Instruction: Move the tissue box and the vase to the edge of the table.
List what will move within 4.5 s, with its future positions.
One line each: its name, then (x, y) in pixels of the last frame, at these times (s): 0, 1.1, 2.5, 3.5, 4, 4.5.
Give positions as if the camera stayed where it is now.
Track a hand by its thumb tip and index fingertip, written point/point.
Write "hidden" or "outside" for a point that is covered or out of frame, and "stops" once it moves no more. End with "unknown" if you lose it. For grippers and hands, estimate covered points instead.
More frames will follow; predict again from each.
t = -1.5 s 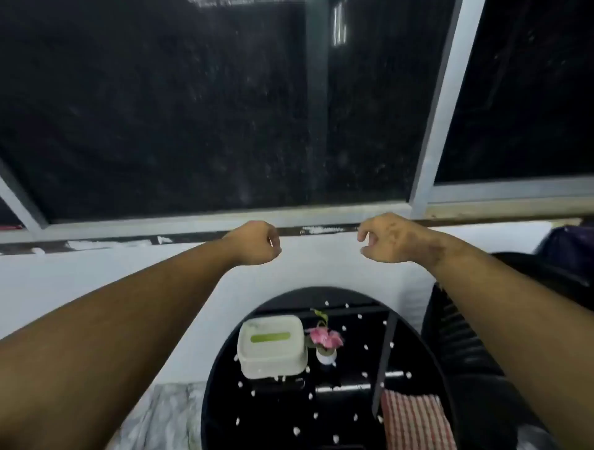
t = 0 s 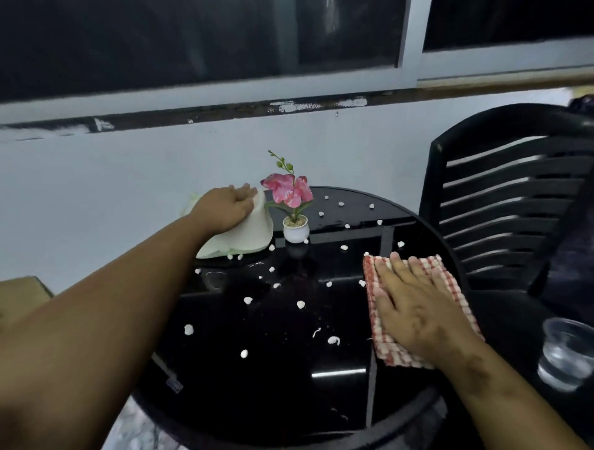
white and green tissue box: (243, 232) (243, 232) (243, 232) (248, 195) (262, 178) (270, 178)
small white vase with pink orchid: (293, 210) (300, 193) (324, 169) stops
left hand: (249, 200)/(257, 188) (247, 199)/(257, 186) (225, 177)/(220, 167) (233, 200)/(215, 184) (251, 182)/(236, 171) (260, 182)/(244, 173)
right hand: (379, 286)/(381, 252) (301, 214)/(286, 212) (266, 217)/(274, 190) (252, 201)/(268, 178) (267, 182)/(281, 162) (274, 182)/(295, 156)

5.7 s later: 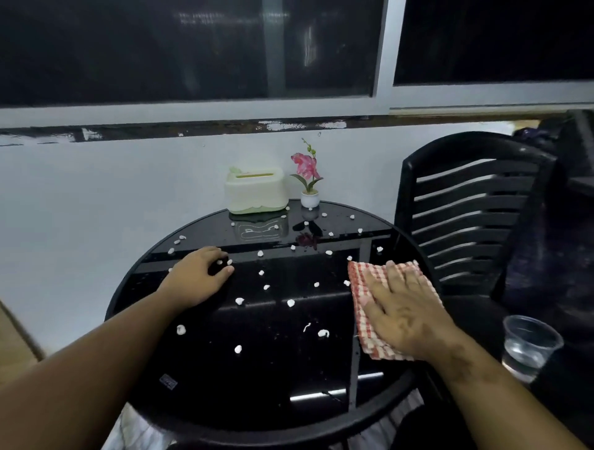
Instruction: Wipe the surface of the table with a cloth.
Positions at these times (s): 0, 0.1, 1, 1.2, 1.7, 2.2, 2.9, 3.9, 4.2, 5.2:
red and white checkered cloth: (394, 309) (395, 315) (353, 305) (373, 299) (380, 242) (342, 292) (366, 228) (363, 245) (349, 226) (329, 252)
right hand: (365, 293)/(367, 263) (364, 300)/(365, 268) (329, 296)/(311, 266) (351, 287)/(338, 257) (354, 229)/(356, 215) (325, 287)/(305, 261) (347, 218)/(347, 206) (340, 235)/(340, 218) (329, 217)/(334, 206) (308, 244)/(301, 227)

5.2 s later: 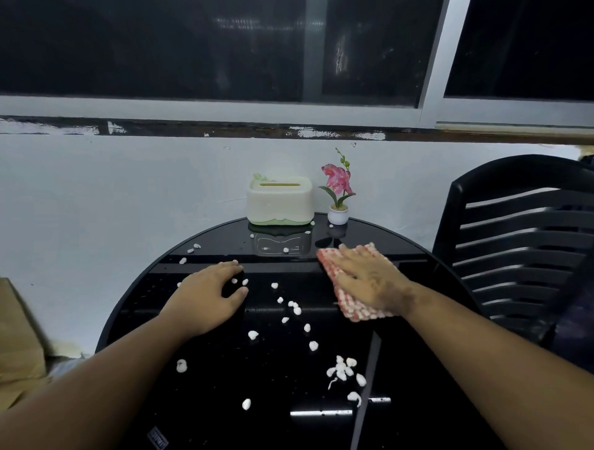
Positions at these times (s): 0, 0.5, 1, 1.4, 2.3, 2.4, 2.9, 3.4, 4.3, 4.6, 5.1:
red and white checkered cloth: (358, 281) (340, 252) (301, 301) (352, 263) (293, 296) (306, 279) (272, 254) (251, 292) (380, 280) (398, 281) (396, 276)
left hand: (245, 286)/(244, 263) (245, 285)/(243, 262) (230, 289)/(230, 264) (231, 289)/(228, 264) (203, 295)/(194, 266) (201, 298)/(192, 268) (201, 295)/(193, 268) (199, 299)/(191, 270) (206, 285)/(202, 280) (287, 272)/(277, 256) (325, 265)/(318, 250)
right hand: (336, 271)/(328, 248) (314, 240)/(322, 224) (279, 298)/(261, 273) (329, 250)/(328, 232) (273, 289)/(258, 267) (283, 270)/(273, 249) (244, 240)/(249, 227) (234, 287)/(208, 271) (352, 267)/(351, 244) (366, 268)/(370, 246) (364, 261)/(370, 239)

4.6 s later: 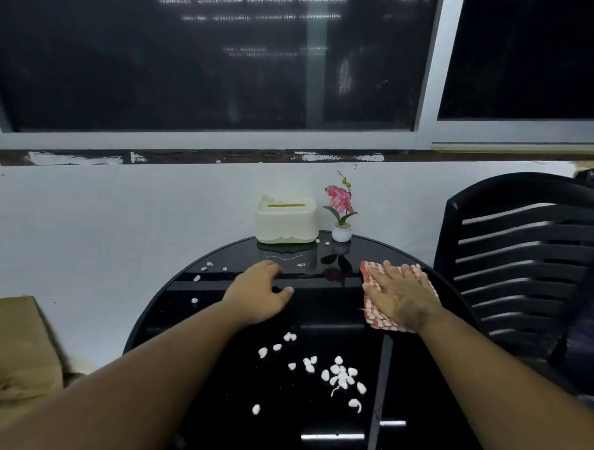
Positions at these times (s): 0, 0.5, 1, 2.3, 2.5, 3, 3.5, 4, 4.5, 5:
small white vase with pink orchid: (342, 216) (342, 216) (341, 215) (310, 186) (310, 188) (316, 187) (314, 184) (311, 182) (314, 180) (330, 193)
red and white checkered cloth: (398, 295) (397, 290) (393, 286) (348, 249) (346, 251) (341, 279) (356, 281) (344, 248) (334, 272) (356, 315)
left hand: (292, 287)/(283, 273) (329, 281)/(322, 266) (350, 243)/(349, 227) (308, 210)/(327, 198) (308, 212)/(327, 200) (314, 212)/(332, 200) (313, 209)/(332, 197) (310, 207)/(328, 195) (314, 206)/(332, 194) (329, 217)/(346, 207)
right hand: (367, 283)/(371, 261) (365, 276)/(371, 255) (364, 271)/(369, 251) (332, 239)/(329, 227) (329, 242)/(322, 232) (328, 275)/(307, 260) (339, 274)/(326, 255) (326, 240)/(326, 227) (318, 268)/(305, 252) (336, 306)/(318, 279)

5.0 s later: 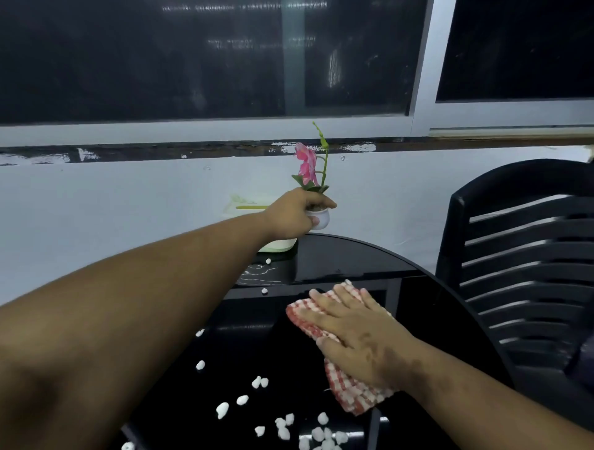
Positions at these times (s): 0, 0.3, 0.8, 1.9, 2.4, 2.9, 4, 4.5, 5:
white and green tissue box: (256, 216) (256, 216) (256, 216) (243, 225) (212, 204) (200, 193) (220, 195) (216, 195) (229, 194)
small white vase with pink orchid: (313, 190) (321, 207) (324, 215) stops
red and white checkered cloth: (346, 345) (379, 315) (381, 310) (327, 296) (297, 270) (233, 298) (263, 258) (201, 310) (283, 284)
left hand: (312, 220)/(332, 206) (321, 234)/(337, 222) (325, 241)/(336, 227) (241, 231)/(268, 215) (215, 204)/(240, 181) (204, 194)/(233, 170) (214, 195)/(241, 170) (207, 195)/(235, 171) (214, 196)/(245, 171)
right hand: (320, 334)/(298, 299) (347, 298)/(345, 268) (349, 291)/(351, 261) (297, 283)/(298, 257) (271, 260)/(275, 242) (211, 291)/(199, 271) (244, 250)/(248, 237) (175, 307)/(153, 298) (263, 276)/(250, 258)

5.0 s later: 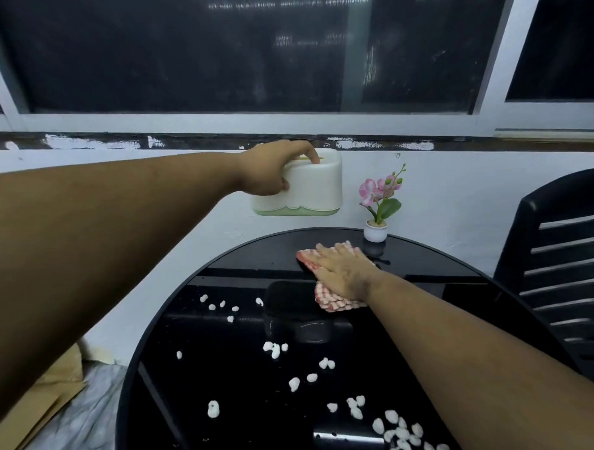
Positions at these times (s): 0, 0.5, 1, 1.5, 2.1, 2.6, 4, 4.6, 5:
white and green tissue box: (299, 184) (318, 206) (327, 223) stops
red and white checkered cloth: (337, 276) (399, 302) (402, 308) (403, 306) (311, 294) (251, 268) (256, 275) (253, 259) (253, 258)
left hand: (282, 185)/(314, 162) (304, 209)/(332, 190) (315, 226)/(341, 208) (305, 233)/(313, 210) (217, 325)/(212, 299) (216, 323)/(213, 301) (237, 289)/(232, 280) (289, 252)/(263, 235) (286, 253)/(272, 233)
right hand: (318, 266)/(304, 248) (367, 285)/(369, 259) (371, 290)/(371, 261) (368, 291)/(369, 263) (290, 289)/(271, 268) (236, 264)/(218, 251) (272, 254)/(271, 257) (323, 279)/(318, 261) (323, 277)/(318, 261)

